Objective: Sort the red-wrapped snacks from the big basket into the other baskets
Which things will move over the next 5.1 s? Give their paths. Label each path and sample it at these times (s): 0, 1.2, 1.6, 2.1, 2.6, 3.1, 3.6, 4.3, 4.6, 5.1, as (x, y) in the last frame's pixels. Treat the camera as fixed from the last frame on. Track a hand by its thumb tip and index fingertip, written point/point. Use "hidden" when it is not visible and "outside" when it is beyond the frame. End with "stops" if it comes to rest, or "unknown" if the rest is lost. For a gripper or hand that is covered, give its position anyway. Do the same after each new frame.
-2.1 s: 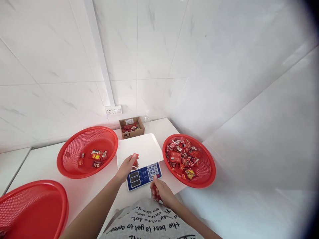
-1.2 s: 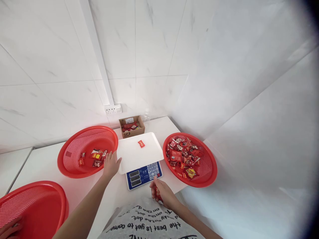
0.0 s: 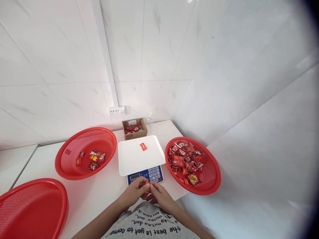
small orange-red candy: (148, 187) (127, 149) stops
left hand: (151, 183)/(149, 188) (150, 177)/(150, 173) (152, 180)/(153, 177) (153, 179)/(153, 177) (153, 175)/(154, 173) (155, 180)/(157, 177) (153, 185)/(155, 182) (156, 186)/(157, 182) (155, 187)/(157, 183) (157, 185)/(158, 182)
right hand: (150, 182)/(146, 188) (184, 161)/(187, 154) (178, 172)/(178, 162) (195, 164)/(197, 161) unknown

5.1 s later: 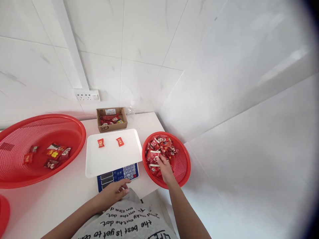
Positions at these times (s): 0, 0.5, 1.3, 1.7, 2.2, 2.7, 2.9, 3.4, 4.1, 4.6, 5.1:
red snack packet with white edges: (155, 158) (133, 176) (109, 159) (110, 154) stops
dark red snack packet with cartoon face: hidden hidden hidden hidden hidden hidden hidden (170, 160) (148, 162) (127, 163) (127, 150)
left hand: (129, 189)/(132, 183) (129, 179)/(131, 178) (105, 163)/(109, 166) (114, 173)/(115, 168) (115, 144)/(108, 137) (128, 160)/(123, 151) (128, 166)/(122, 158) (135, 170)/(132, 162) (127, 179)/(129, 176) (113, 190)/(114, 186) (109, 192)/(110, 189)
right hand: (157, 157)/(154, 154) (132, 177)/(128, 174) (116, 197)/(116, 183) (126, 193)/(124, 182) (160, 167)/(158, 162) (164, 159)/(164, 153) (163, 158)/(163, 154) (168, 160)/(166, 158) unknown

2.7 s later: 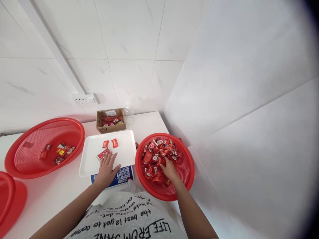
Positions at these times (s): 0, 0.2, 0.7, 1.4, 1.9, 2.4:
dark red snack packet with cartoon face: hidden hidden (168, 165) (141, 166) (117, 166) (119, 153)
left hand: (118, 163)/(115, 153) (117, 169)/(114, 160) (124, 174)/(124, 165) (107, 185)/(112, 181) (95, 193)/(100, 189) (91, 195)/(97, 191)

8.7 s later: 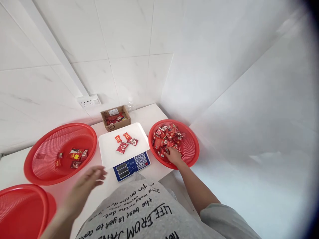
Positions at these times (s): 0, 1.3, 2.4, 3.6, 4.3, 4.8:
large flat red snack packet: hidden (134, 165) (124, 149) stops
left hand: (108, 172)/(110, 171) (132, 165)/(133, 163) (119, 177)/(119, 175) (123, 177)/(122, 175) stops
right hand: (165, 152)/(166, 147) (139, 157)/(140, 157) (128, 156)/(127, 150) (161, 154)/(159, 148) (169, 149)/(168, 145) (166, 153)/(167, 145)

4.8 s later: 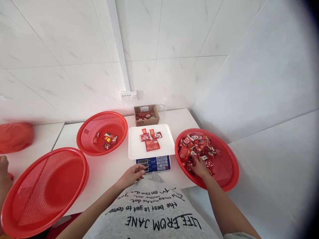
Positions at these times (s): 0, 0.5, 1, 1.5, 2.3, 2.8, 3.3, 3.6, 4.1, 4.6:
small orange-red candy: (144, 131) (144, 131) (144, 131) (144, 131) (144, 129) (145, 133) (140, 165) (135, 169) (136, 169) (143, 167)
large flat red snack packet: (153, 145) (153, 145) (153, 145) (153, 145) (153, 145) (153, 145) (153, 145) (153, 145) (151, 152) (154, 149)
left hand: (146, 172)/(146, 170) (135, 167)/(137, 170) (146, 169)/(146, 170) (142, 152)/(143, 149) (148, 134)/(147, 131) (145, 137)/(147, 136) (141, 169)/(139, 168) (138, 171)/(136, 171) (137, 172)/(136, 171) (140, 170)/(142, 168)
right hand: (190, 163)/(192, 155) (190, 164)/(192, 155) (190, 164)/(192, 156) (190, 164)/(192, 156) (191, 164)/(192, 156) (191, 160)/(192, 154) (150, 142)/(153, 134) (150, 145)/(152, 137) (143, 144)/(145, 136) (146, 155)/(143, 151)

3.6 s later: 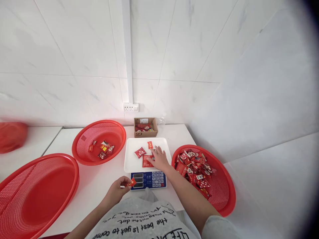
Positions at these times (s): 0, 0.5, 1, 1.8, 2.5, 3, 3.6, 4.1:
small orange-red candy: (132, 183) (133, 183) (140, 181) (178, 187) (180, 190) (181, 186) hidden hidden
red basket with a few snacks: (99, 142) (99, 142) (99, 142) (99, 142) (74, 143) (49, 145) stops
empty red plastic basket: (36, 198) (36, 198) (36, 198) (36, 198) (75, 175) (87, 168) stops
left hand: (134, 185)/(131, 185) (132, 186)/(132, 186) (136, 185)/(138, 182) (65, 174)/(78, 158) unknown
right hand: (147, 158)/(150, 149) (140, 157)/(143, 148) (144, 169)/(141, 164) (177, 185)/(177, 181) (179, 187)/(178, 183) (180, 183)/(179, 181) (184, 181)/(181, 176) (182, 181)/(179, 176)

